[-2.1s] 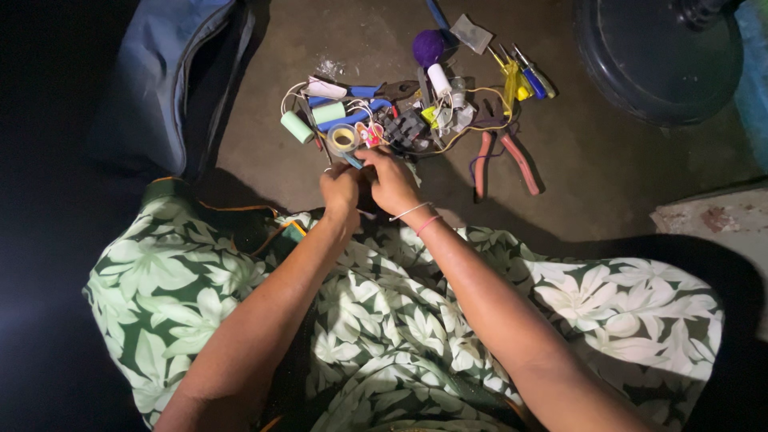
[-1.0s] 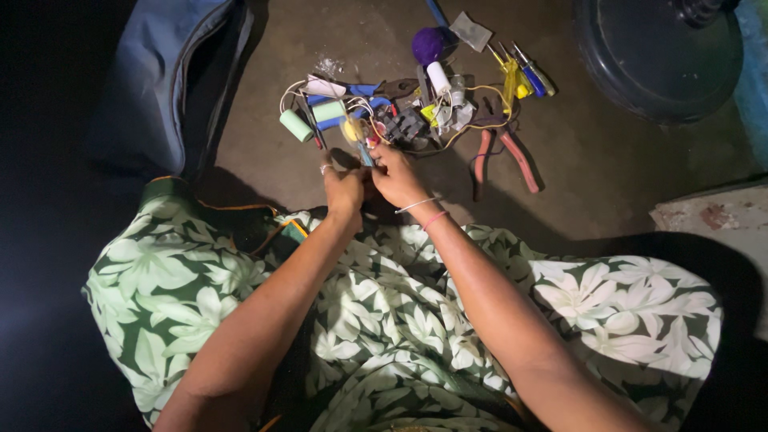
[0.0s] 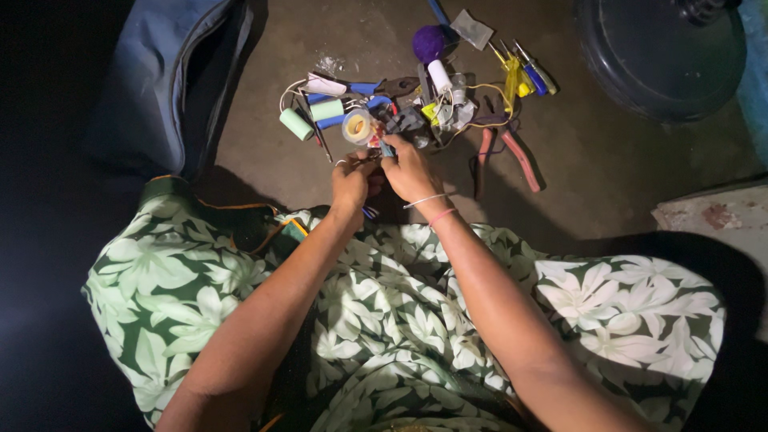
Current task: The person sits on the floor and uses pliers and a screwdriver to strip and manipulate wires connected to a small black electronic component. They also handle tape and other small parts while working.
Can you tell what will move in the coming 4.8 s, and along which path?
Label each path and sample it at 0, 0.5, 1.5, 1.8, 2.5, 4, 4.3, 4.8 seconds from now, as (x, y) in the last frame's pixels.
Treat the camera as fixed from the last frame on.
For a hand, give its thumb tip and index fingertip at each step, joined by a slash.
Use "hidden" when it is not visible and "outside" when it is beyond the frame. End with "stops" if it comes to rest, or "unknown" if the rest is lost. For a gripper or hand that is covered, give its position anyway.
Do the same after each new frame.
roll of tape: (358, 126) (340, 143) (335, 150) stops
black electrical component block: (408, 122) (408, 122) (408, 122) (404, 128) (399, 130) (399, 130) (399, 130) (378, 131)
white cylindrical capacitor: (439, 77) (439, 77) (439, 77) (439, 77) (439, 77) (439, 77) (430, 77) (424, 93)
mint green capacitor: (295, 124) (264, 146) stops
mint green capacitor: (326, 109) (297, 135) stops
thin metal rod: (316, 127) (289, 154) stops
small grey-blue handled tool: (385, 146) (357, 160) (447, 130) (423, 141) hidden (469, 133) (459, 135) (432, 148)
neon yellow plastic piece: (431, 113) (431, 113) (431, 113) (431, 113) (431, 113) (431, 113) (412, 107) (398, 121)
thin yellow stick: hidden hidden hidden (403, 122) (433, 137) hidden (445, 123) (413, 140)
right hand: (388, 157)/(386, 137) (376, 175)/(360, 157) (436, 128)/(440, 117) (413, 145)/(416, 136) (447, 163)/(441, 148) (468, 137)/(468, 121) (456, 143)/(455, 124) (441, 157)/(417, 142)

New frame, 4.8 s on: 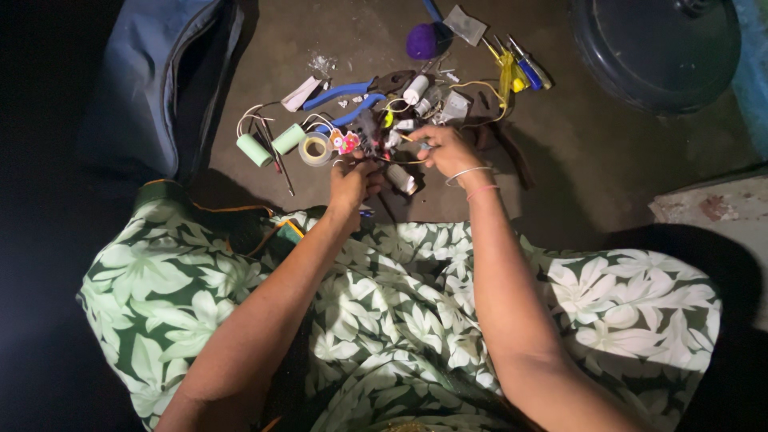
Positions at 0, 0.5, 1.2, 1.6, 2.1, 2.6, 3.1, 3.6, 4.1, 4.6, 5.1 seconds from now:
black electrical component block: (370, 130) (352, 131) (352, 131) (352, 131) (352, 131) (353, 135) (380, 112) stops
white cylindrical capacitor: (402, 180) (402, 180) (402, 180) (402, 180) (402, 180) (402, 180) (402, 180) (402, 180) (398, 181) (385, 152) (391, 154)
small grey-blue handled tool: (426, 145) (433, 136) (432, 134) (397, 148) hidden hidden hidden hidden hidden hidden hidden
neon yellow plastic piece: (389, 119) (375, 133) stops
thin yellow stick: (407, 138) (411, 127) (411, 122) (373, 131) (346, 136) (320, 140) (331, 148) (336, 148) (336, 148) (346, 147) (353, 147)
left hand: (370, 163)/(363, 157) (369, 164)/(358, 156) (364, 162)/(347, 142) (376, 156)/(376, 146) (353, 153)/(358, 150) (333, 149)/(335, 150) (349, 157)/(344, 153) (355, 162)/(346, 150) (356, 160)/(352, 152) (360, 162)/(352, 147) (363, 169)/(349, 143)
right hand: (435, 154)/(412, 140) (441, 143)/(425, 129) (435, 140)/(424, 135) (401, 158)/(392, 142) (389, 144)/(382, 139) (384, 176)/(360, 154) (395, 151)/(387, 114) (408, 148)/(407, 145) (396, 196)/(393, 158) (384, 163)/(381, 142) (391, 164)/(388, 144)

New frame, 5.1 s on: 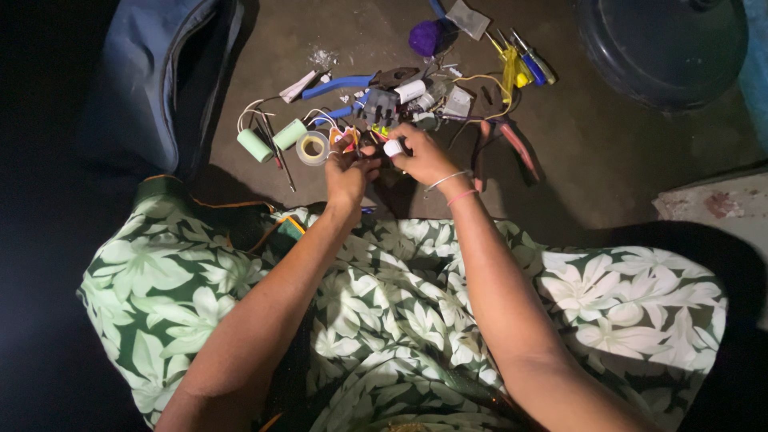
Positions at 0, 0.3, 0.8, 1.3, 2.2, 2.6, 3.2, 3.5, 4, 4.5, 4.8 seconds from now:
black electrical component block: (380, 108) (380, 108) (379, 113) (374, 115) (368, 122) (369, 124) (370, 122) (379, 117) (390, 119) stops
white cylindrical capacitor: (394, 149) (393, 153) (392, 174) stops
left hand: (365, 163)/(351, 136) (365, 158)/(354, 139) (365, 158)/(357, 145) (365, 161)/(357, 145) (367, 169)/(350, 140) (368, 171)/(352, 141) (369, 168)/(351, 138) (366, 166)/(362, 148) (375, 164)/(360, 146) (372, 165)/(355, 146) (362, 166)/(350, 144)
right hand: (394, 158)/(391, 138) (396, 164)/(392, 146) (400, 140)/(399, 114) (386, 149)/(378, 112) (379, 151)/(375, 128) (374, 155)/(379, 132) (379, 150)/(369, 125) (389, 136)/(387, 107) (400, 137)/(403, 106) (402, 136)/(410, 117) (394, 166)/(405, 155)

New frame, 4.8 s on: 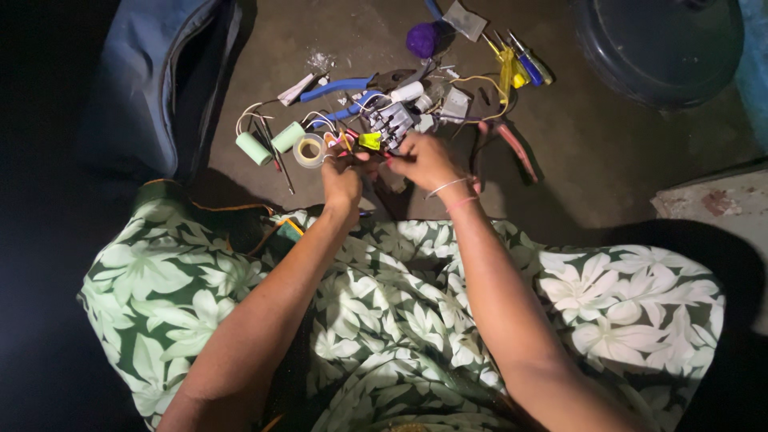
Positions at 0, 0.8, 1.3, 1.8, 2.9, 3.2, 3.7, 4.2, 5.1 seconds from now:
red-handled pliers: (496, 138) (496, 138) (496, 138) (496, 138) (435, 155) (424, 144) (421, 136) (418, 137) (421, 146)
white cylindrical capacitor: (392, 176) (376, 135) (357, 134) (359, 140) (356, 138) (367, 134) (394, 147) (394, 147) (401, 142)
yellow wire: (490, 79) (490, 79) (490, 79) (490, 79) (490, 79) (490, 79) (490, 79) (485, 94) (490, 101)
left hand: (362, 166)/(350, 144) (360, 152)/(354, 143) (360, 151)/(351, 133) (361, 154)/(351, 141) (357, 156)/(350, 141) (367, 154)/(357, 135) (366, 140)/(356, 120) (354, 126)/(364, 129) (385, 153)/(378, 135)
right hand: (394, 166)/(405, 154) (374, 153)/(380, 123) (375, 160)/(368, 137) (424, 142)/(427, 127) (419, 195)/(434, 159) (408, 187)/(422, 142) (400, 165)/(412, 144) (415, 155)/(443, 119) (429, 148)/(440, 125)

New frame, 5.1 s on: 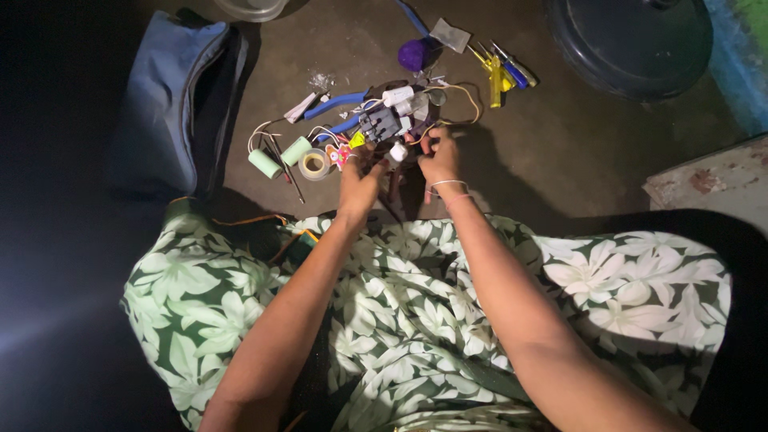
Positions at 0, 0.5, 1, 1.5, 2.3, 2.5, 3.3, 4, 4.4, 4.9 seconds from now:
red-handled pliers: (418, 156) (417, 154) (412, 157) (417, 165) (378, 168) (375, 164) (338, 157) (307, 140) (294, 131) (310, 138)
yellow wire: (475, 106) (471, 88) (464, 83) (428, 56) (314, 170) (307, 161) (274, 128) (227, 133) (288, 146) (288, 146)
left hand: (382, 163)/(374, 148) (390, 163)/(380, 147) (391, 165)/(384, 146) (390, 158)/(393, 154) (367, 148)/(387, 148) (361, 143)/(380, 148) (339, 136)/(355, 140) (308, 124)/(292, 125) (305, 117)/(284, 110) (320, 123)/(313, 125)
right hand: (425, 157)/(432, 134) (405, 147)/(420, 118) (423, 132)/(420, 134) (438, 122)/(421, 132) (381, 163)/(374, 161) (375, 168)/(368, 162) (375, 149)/(373, 148) (355, 102)/(351, 88) (362, 100)/(352, 94) (364, 110)/(354, 101)

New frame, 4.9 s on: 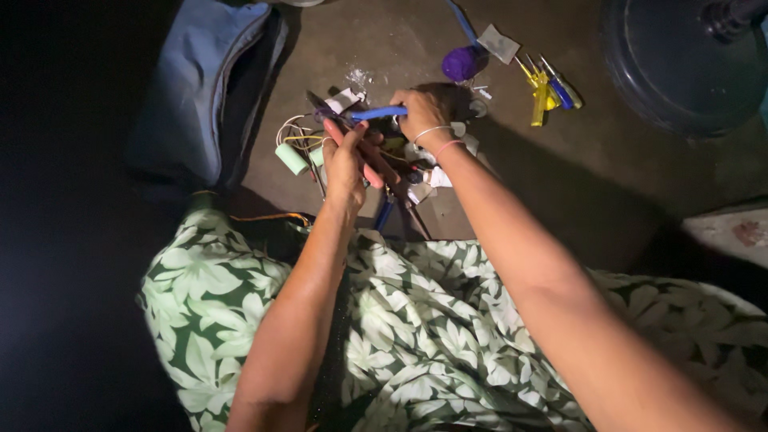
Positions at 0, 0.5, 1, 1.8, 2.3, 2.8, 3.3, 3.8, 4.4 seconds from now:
blue-handled pliers: (396, 115) (426, 111) (456, 86) (377, 127) (364, 128) (368, 137) (356, 148) (361, 154) (379, 154)
red-handled pliers: (350, 142) (371, 151) (379, 161) (379, 158) (370, 164) (369, 173) (373, 149) (375, 149) (368, 135)
left hand: (360, 126)/(351, 126) (362, 116)/(374, 132) (378, 125)/(389, 137) (368, 117)/(385, 117) (347, 116)/(375, 125) (352, 119)/(367, 117) (353, 118)/(360, 116) (359, 122)/(358, 111) (389, 132)/(383, 119)
right hand: (402, 114)/(393, 103) (438, 109)/(430, 98) (464, 85)/(457, 81) (385, 129)/(372, 108) (398, 127)/(392, 113) (380, 152)/(374, 121) (366, 186)/(379, 120) (362, 178)/(373, 125) (376, 188)/(379, 145)

